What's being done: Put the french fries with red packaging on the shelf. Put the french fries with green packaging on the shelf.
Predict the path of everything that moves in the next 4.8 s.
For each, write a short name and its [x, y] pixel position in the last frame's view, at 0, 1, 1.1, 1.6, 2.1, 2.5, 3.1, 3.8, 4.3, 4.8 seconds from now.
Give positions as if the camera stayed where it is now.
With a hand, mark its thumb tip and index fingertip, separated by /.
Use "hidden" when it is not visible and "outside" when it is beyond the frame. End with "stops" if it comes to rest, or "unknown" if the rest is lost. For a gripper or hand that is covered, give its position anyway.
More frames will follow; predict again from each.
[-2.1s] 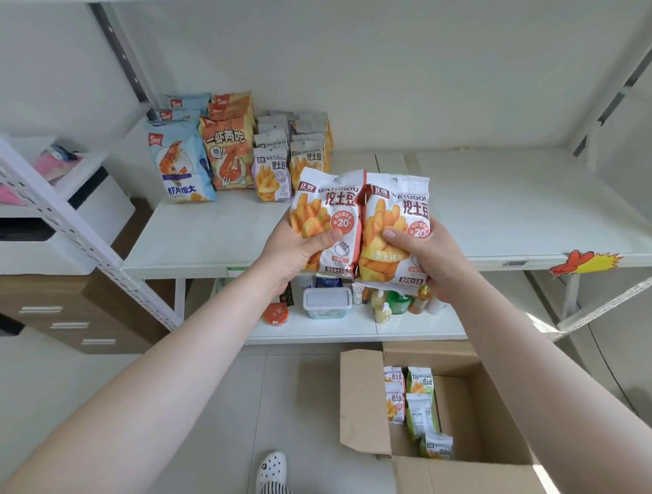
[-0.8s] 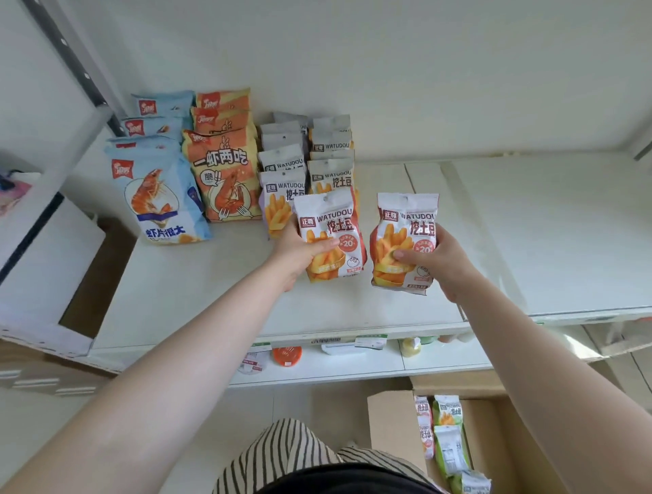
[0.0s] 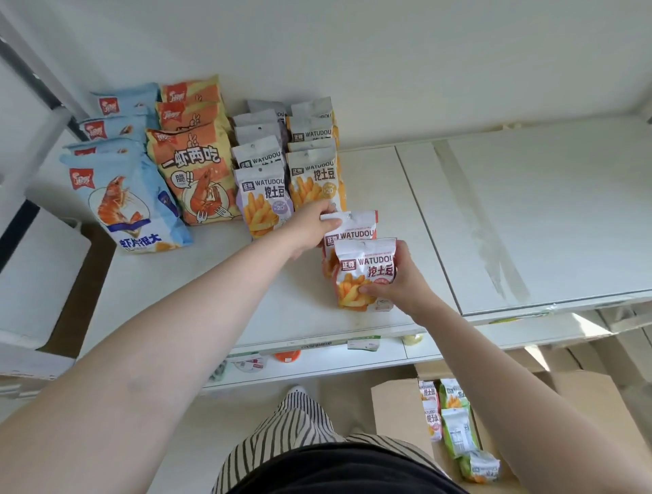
red french fries bag: [348, 232] [340, 223] [337, 222] [385, 200] [414, 168] [381, 131] [364, 110] [362, 110] [366, 107] [374, 139]
red french fries bag: [366, 273] [349, 267] [345, 269] [385, 248] [404, 204] [378, 162] [362, 140] [361, 141] [362, 142] [368, 151]
left hand: [337, 220]/[335, 214] [339, 244]/[335, 234] [339, 243]/[335, 233] [380, 224]/[375, 218] [400, 172]/[396, 166] [374, 129]/[372, 120] [353, 110]/[352, 100] [351, 110]/[346, 101] [358, 109]/[356, 92] [394, 196]/[401, 178]
right hand: [364, 294]/[378, 252] [338, 294]/[380, 235] [334, 301]/[371, 244] [377, 281]/[401, 238] [394, 228]/[411, 189] [371, 180]/[384, 150] [354, 155]/[370, 123] [350, 162]/[373, 121] [366, 145]/[387, 122] [405, 202]/[418, 180]

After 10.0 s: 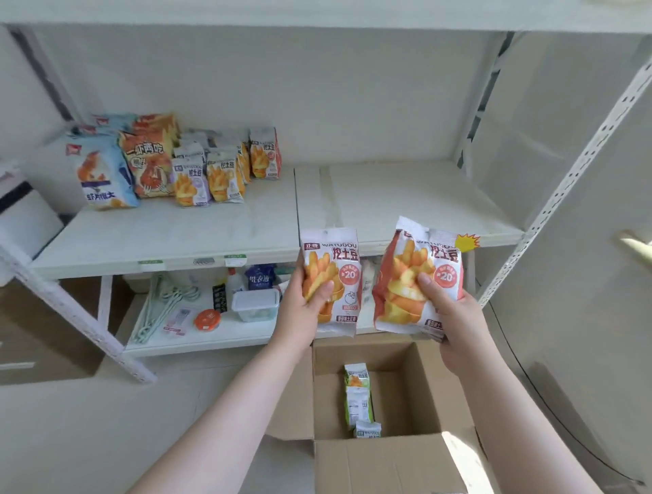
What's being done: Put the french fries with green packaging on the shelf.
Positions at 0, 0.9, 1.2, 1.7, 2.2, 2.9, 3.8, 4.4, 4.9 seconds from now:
red french fries bag: [331, 281] [192, 246] [178, 245] [183, 249] [184, 227] [239, 163] [264, 190] [267, 158] [260, 148]
red french fries bag: [420, 279] [239, 246] [227, 253] [203, 261] [212, 243] [245, 195] [262, 213] [267, 184] [260, 174]
left hand: [333, 278]/[321, 254] [168, 235]/[203, 218] [133, 245]/[203, 226] [194, 218]/[207, 226] [169, 177]/[205, 190] [227, 178]/[233, 173] [253, 222]/[253, 195] [260, 173]/[254, 154] [255, 172]/[254, 153]
right hand: [416, 281]/[414, 276] [210, 247]/[243, 247] [193, 257]/[230, 259] [186, 273]/[217, 245] [177, 249]/[229, 240] [239, 214]/[248, 195] [249, 223]/[271, 203] [267, 200]/[273, 181] [253, 187]/[264, 169]

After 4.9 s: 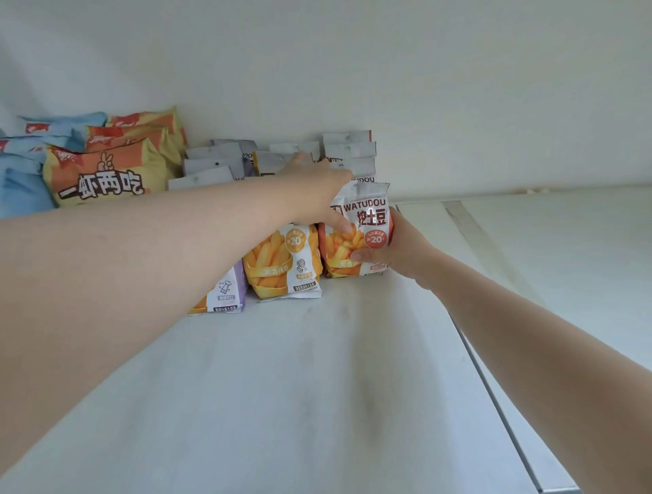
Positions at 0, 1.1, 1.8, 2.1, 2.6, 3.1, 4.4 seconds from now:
red french fries bag: [360, 172] [344, 181] [351, 174] stops
left hand: [355, 231]/[346, 183] [352, 212]/[354, 166] [353, 208]/[354, 154] [365, 224]/[366, 170] outside unknown
right hand: [348, 265]/[360, 216] [335, 254]/[363, 218] [347, 252]/[374, 221] [374, 262]/[416, 228] outside unknown

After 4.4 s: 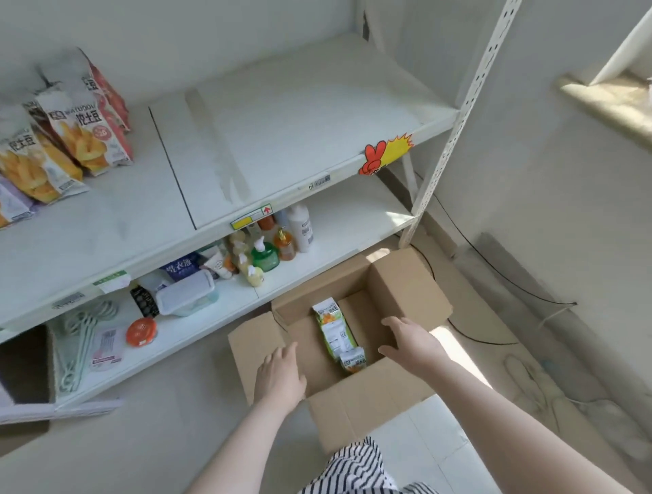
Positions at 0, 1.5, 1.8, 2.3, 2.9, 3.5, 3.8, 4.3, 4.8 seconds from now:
green french fries bag: [338, 338] [337, 339] [339, 331] [326, 296] [321, 241] [317, 305] [266, 393] outside outside
green french fries bag: [354, 360] [350, 359] [361, 351] [359, 298] [373, 247] [375, 306] [321, 375] outside [17, 450]
left hand: [298, 369]/[293, 336] [337, 346]/[332, 345] [333, 339]/[331, 343] [318, 306]/[317, 304] [311, 238]/[299, 239] [298, 303]/[307, 301] [271, 399]/[278, 378] outside outside
right hand: [381, 344]/[385, 317] [354, 355]/[351, 350] [366, 350]/[362, 343] [361, 300]/[363, 298] [368, 207]/[373, 222] [365, 308]/[365, 291] [309, 369]/[308, 348] outside/[110, 492] [19, 441]/[55, 412]

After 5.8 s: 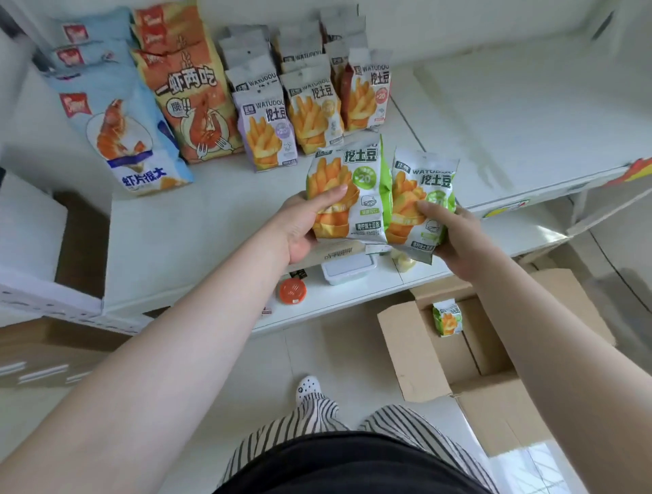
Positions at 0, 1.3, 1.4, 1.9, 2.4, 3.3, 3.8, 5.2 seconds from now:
green french fries bag: [348, 189] [300, 163] [296, 164] [308, 152] [310, 154] [364, 147] [438, 128] [396, 9]
green french fries bag: [421, 205] [339, 175] [331, 175] [320, 194] [322, 187] [372, 177] [461, 128] [388, 56]
left hand: [352, 192]/[344, 193] [308, 126]/[290, 132] [313, 123]/[295, 131] [314, 184]/[307, 159] [305, 162]/[290, 158] [374, 145]/[364, 136] [454, 99]/[449, 93] [393, 15]/[383, 15]
right hand: [417, 207]/[415, 202] [334, 196]/[336, 171] [330, 198]/[327, 169] [321, 218]/[336, 163] [323, 202]/[346, 161] [370, 215]/[381, 159] [464, 154]/[475, 116] [386, 80]/[399, 54]

